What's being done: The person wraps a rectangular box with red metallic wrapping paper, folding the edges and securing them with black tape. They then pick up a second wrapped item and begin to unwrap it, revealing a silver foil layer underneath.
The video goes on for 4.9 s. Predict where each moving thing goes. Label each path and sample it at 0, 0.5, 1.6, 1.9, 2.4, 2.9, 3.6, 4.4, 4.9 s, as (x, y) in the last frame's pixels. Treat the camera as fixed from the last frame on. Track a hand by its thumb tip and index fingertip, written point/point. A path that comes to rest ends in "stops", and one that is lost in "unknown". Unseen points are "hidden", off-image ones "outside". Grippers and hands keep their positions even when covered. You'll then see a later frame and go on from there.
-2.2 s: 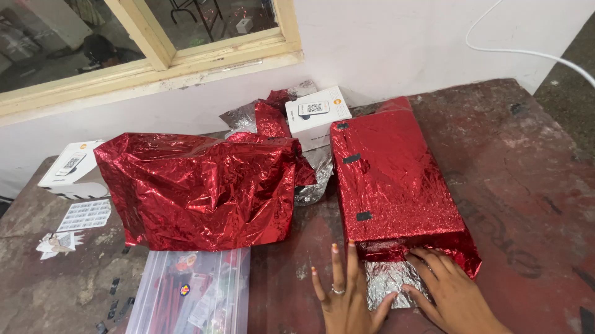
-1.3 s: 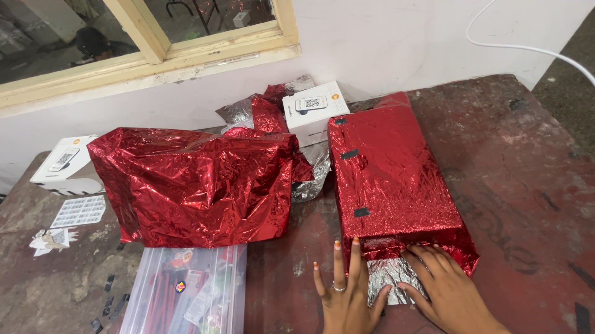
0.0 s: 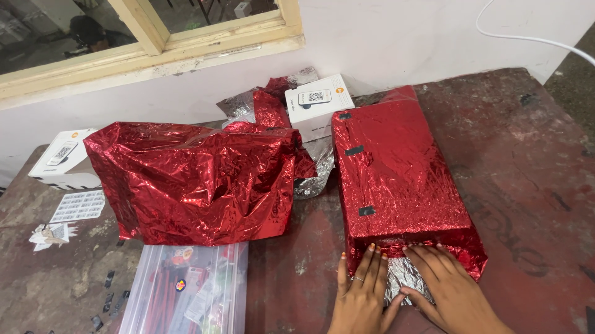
left hand: (401, 295)/(380, 258) (400, 297)/(379, 258) (395, 294)/(376, 260) (396, 293)/(379, 261) (396, 294)/(380, 261) (394, 293)/(379, 260) (373, 287)/(360, 262) (365, 285)/(356, 284) (365, 285)/(353, 283)
right hand: (403, 291)/(411, 249) (406, 298)/(412, 262) (472, 273)/(502, 247) (441, 301)/(455, 246) (441, 295)/(460, 244) (445, 292)/(460, 244) (444, 294)/(459, 250) (370, 303)/(369, 257) (376, 309)/(374, 262)

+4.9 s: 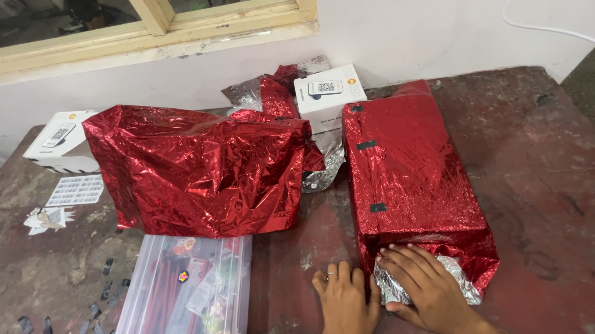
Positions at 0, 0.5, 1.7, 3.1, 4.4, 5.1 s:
strip of black tape: hidden hidden (391, 309) (393, 293) (400, 291) (414, 284)
left hand: (373, 282)/(360, 279) (371, 284)/(360, 276) (372, 300)/(374, 281) (380, 296)/(381, 290) (390, 302)/(378, 279) (390, 287)/(380, 252)
right hand: (385, 307)/(385, 258) (382, 312)/(384, 251) (397, 306)/(392, 292) (403, 301)/(404, 281) (416, 297)/(409, 285) (419, 285)/(417, 277)

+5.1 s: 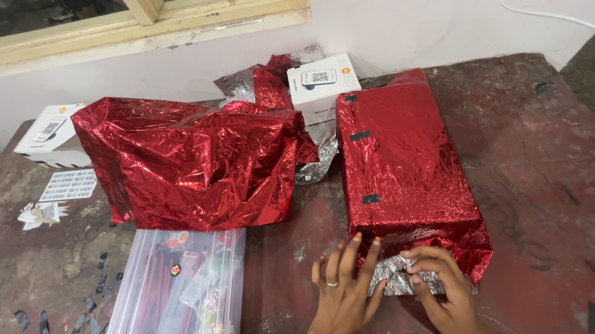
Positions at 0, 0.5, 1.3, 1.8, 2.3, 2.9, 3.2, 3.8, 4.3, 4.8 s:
strip of black tape: (408, 275) (392, 265) (376, 229) (373, 232) (370, 231) (372, 228) (373, 222) stops
left hand: (383, 278)/(374, 243) (395, 281)/(377, 237) (396, 281)/(371, 243) (395, 279)/(370, 243) (395, 280)/(371, 242) (395, 281)/(371, 242) (398, 293)/(379, 261) (372, 268)/(371, 243) (373, 221)/(365, 204) (372, 219)/(367, 215)
right hand: (413, 275)/(411, 268) (407, 281)/(402, 267) (381, 233)/(383, 217) (381, 236)/(378, 227) (380, 236)/(376, 227) (374, 234)/(373, 215) (403, 227)/(420, 191) (462, 237)/(485, 205) (413, 286)/(414, 238) (412, 283)/(412, 238)

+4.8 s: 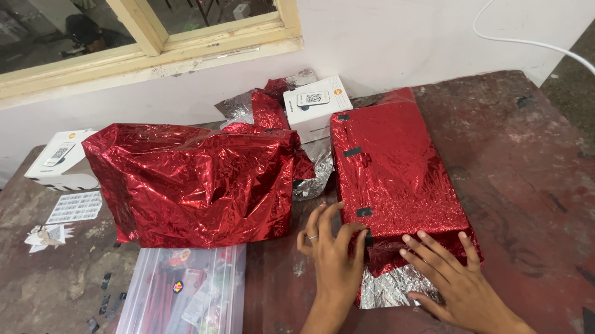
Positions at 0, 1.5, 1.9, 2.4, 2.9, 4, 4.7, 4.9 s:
strip of black tape: (367, 238) (517, 214) stops
left hand: (366, 234)/(360, 230) (408, 284)/(410, 265) (412, 290)/(415, 269) (418, 284)/(428, 255) (413, 286)/(407, 255) (409, 275)/(386, 260) (407, 278)/(390, 258) (403, 277)/(387, 251)
right hand: (408, 296)/(405, 251) (511, 227)/(508, 232) (540, 221)/(545, 227) (460, 269)/(461, 232) (441, 283)/(437, 247) (436, 285)/(441, 255) stops

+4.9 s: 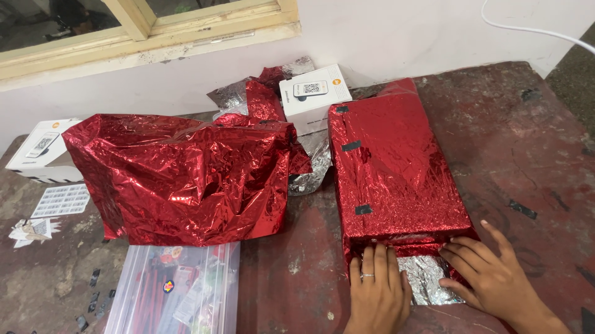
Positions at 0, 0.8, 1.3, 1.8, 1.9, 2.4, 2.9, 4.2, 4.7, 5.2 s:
left hand: (403, 275)/(386, 249) (406, 271)/(376, 248) (404, 271)/(373, 251) (402, 272)/(373, 254) (402, 272)/(373, 253) (401, 272)/(378, 264) (433, 297)/(408, 260) (402, 275)/(387, 258) (393, 279)/(378, 247) (394, 279)/(377, 250)
right hand: (438, 282)/(443, 250) (441, 282)/(443, 249) (440, 283)/(443, 251) (440, 282)/(445, 252) (439, 283)/(445, 253) (439, 278)/(444, 247) (437, 288)/(438, 256) (413, 320)/(406, 260) stops

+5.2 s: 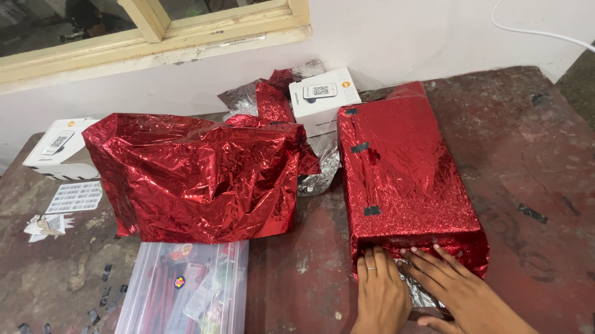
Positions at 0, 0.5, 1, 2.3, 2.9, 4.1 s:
left hand: (399, 279)/(382, 250) (398, 279)/(385, 258) (400, 279)/(384, 254) (404, 276)/(395, 245) (403, 281)/(383, 248) outside/(465, 319)
right hand: (415, 323)/(408, 262) (415, 322)/(409, 262) (414, 323)/(409, 261) (415, 319)/(412, 261) (416, 321)/(410, 265) (469, 251)/(481, 229)

